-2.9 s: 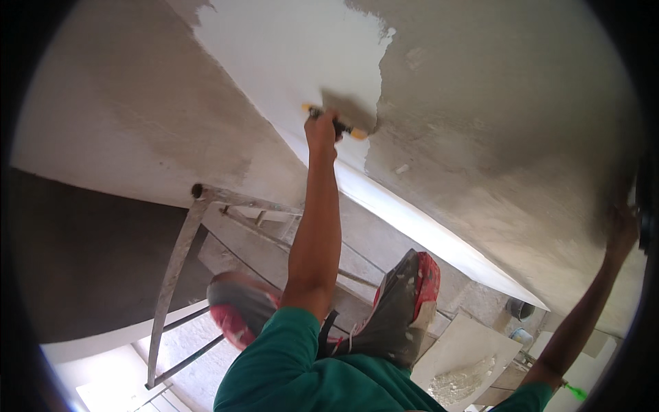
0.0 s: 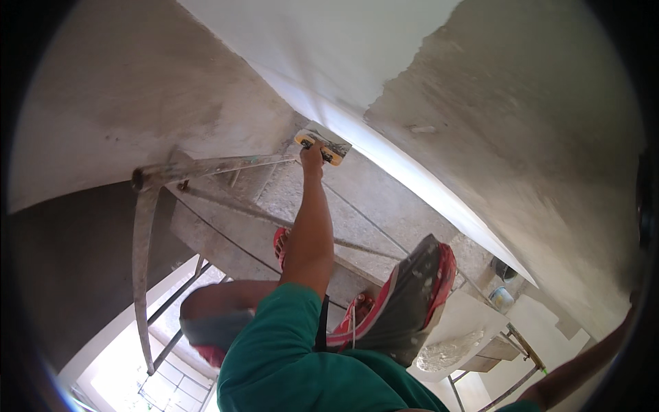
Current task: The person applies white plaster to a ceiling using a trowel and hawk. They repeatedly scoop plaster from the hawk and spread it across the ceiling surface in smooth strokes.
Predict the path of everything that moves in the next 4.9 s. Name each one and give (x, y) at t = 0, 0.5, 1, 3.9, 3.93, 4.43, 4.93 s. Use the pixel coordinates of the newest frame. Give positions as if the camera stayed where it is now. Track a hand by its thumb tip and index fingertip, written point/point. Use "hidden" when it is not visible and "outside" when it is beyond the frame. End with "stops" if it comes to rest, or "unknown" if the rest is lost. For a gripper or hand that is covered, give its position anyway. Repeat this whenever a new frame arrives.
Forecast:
wide trowel with yellow handle: (323, 143) (349, 123) (348, 75) hidden hidden (291, 95) (422, 135)
metal putty knife: hidden hidden hidden hidden hidden (436, 164) (453, 127)
left hand: (320, 140)/(320, 143) (347, 122)/(344, 122) (347, 68)/(345, 66) unknown

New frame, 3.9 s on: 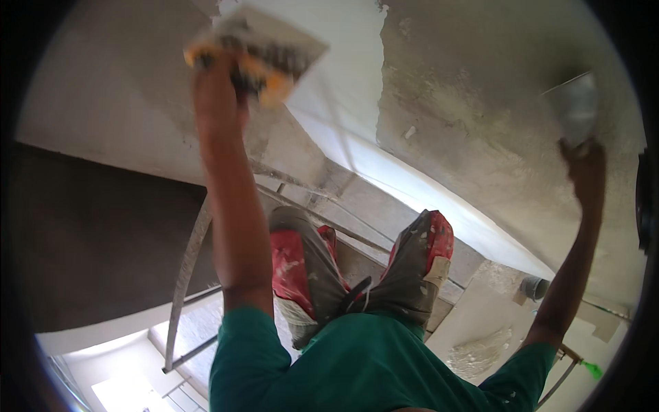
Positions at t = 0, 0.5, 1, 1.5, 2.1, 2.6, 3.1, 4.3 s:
wide trowel with yellow handle: (257, 57) (319, 101) (381, 119) (425, 123) (436, 159) (458, 190) (501, 200) (479, 216)
metal putty knife: (575, 109) (386, 126) (406, 118) (474, 178) (459, 249) (441, 296) (468, 299) (476, 312)
left hand: (245, 45)/(246, 36) (316, 111)/(302, 99) (365, 134)/(378, 108) (421, 123)/(417, 119) (429, 159)/(431, 159) (450, 185)/(459, 187) (498, 194)/(501, 197) (480, 209)/(482, 215)
right hand: (565, 148)/(579, 142) (400, 149)/(406, 143) (411, 139)/(416, 130) (466, 188)/(473, 185) (444, 244)/(446, 247) (432, 286)/(429, 289) (460, 290)/(458, 292) (469, 304)/(467, 306)

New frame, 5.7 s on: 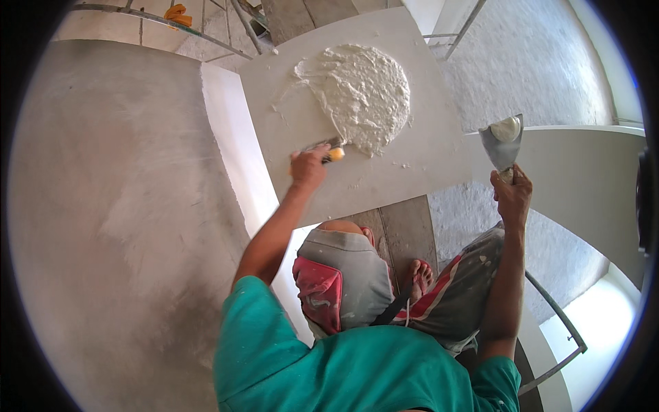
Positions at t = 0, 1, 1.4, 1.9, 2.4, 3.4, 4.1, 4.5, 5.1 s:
wide trowel with yellow handle: (327, 151) (298, 118) (313, 143) (277, 109) (304, 152) (314, 140) (286, 126) (318, 142) (316, 146)
metal putty knife: (502, 145) (500, 146) (504, 148) (499, 148) (471, 143) (450, 142) (348, 138) (354, 127) (429, 134)
left hand: (312, 155)/(318, 141) (287, 135)/(292, 124) (301, 157)/(308, 142) (273, 126)/(278, 116) (295, 165)/(296, 153) (305, 153)/(316, 142) (287, 144)/(279, 127) (307, 150)/(314, 130) (299, 147)/(304, 138)
right hand: (493, 172)/(494, 169) (491, 174)/(491, 170) (495, 176)/(496, 171) (493, 177)/(493, 171) (470, 175)/(470, 165) (455, 179)/(461, 177) (366, 167)/(372, 162) (373, 154)/(375, 140) (438, 165)/(445, 150)

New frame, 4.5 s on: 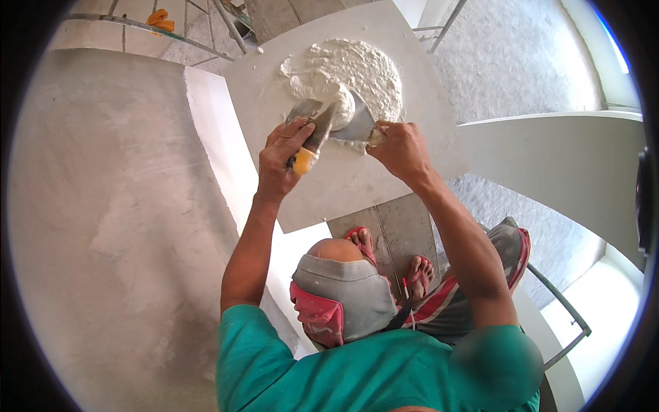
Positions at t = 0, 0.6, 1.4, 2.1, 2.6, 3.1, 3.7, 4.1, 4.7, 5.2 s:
wide trowel with yellow handle: (315, 136) (310, 141) (282, 139) (282, 87) (300, 144) (309, 140) (278, 112) (283, 154) (108, 304) hidden
metal putty knife: (352, 119) (432, 125) (409, 129) (417, 129) (417, 125) (355, 122) (364, 115) (330, 93) (119, 131) hidden
left hand: (303, 145)/(310, 123) (293, 143)/(297, 133) (277, 154)/(277, 143) (275, 96)/(284, 85) (289, 158)/(295, 148) (307, 150)/(309, 130) (286, 137)/(265, 116) (284, 154)/(279, 136) (105, 339)/(114, 268) unknown
right hand: (374, 147)/(375, 132) (442, 157)/(449, 142) (426, 159)/(429, 146) (434, 164)/(438, 148) (426, 160)/(433, 143) (376, 151)/(378, 136) (380, 146)/(384, 129) (358, 136)/(369, 114) (140, 249)/(126, 156) unknown

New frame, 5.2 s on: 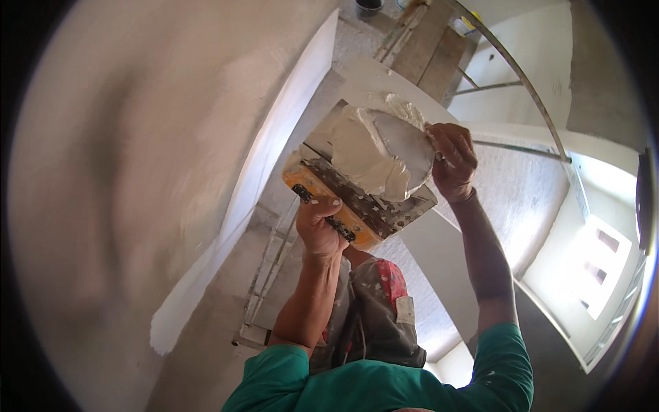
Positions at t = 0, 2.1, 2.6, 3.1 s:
wide trowel with yellow handle: (350, 185) (240, 248) (232, 256) (204, 295)
left hand: (329, 205)/(328, 168) (241, 252)/(239, 250) (232, 259)/(231, 258) (203, 300)/(201, 297)

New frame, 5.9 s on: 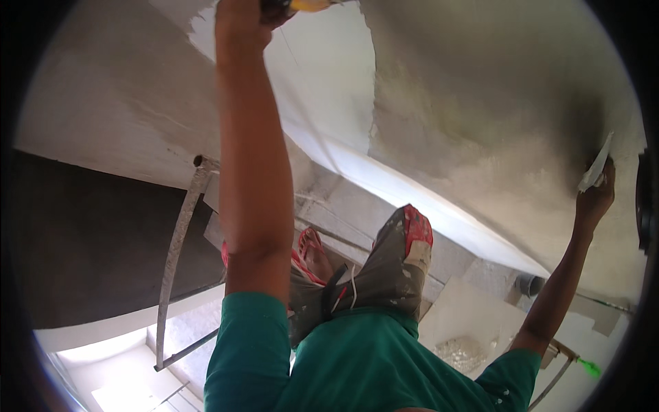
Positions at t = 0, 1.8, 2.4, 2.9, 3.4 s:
wide trowel with yellow handle: (304, 5) (356, 60) (345, 171) (357, 164) (351, 138)
left hand: outside (343, 41)/(349, 48) (342, 171)/(341, 170) (354, 163)/(353, 164) (347, 133)/(347, 133)

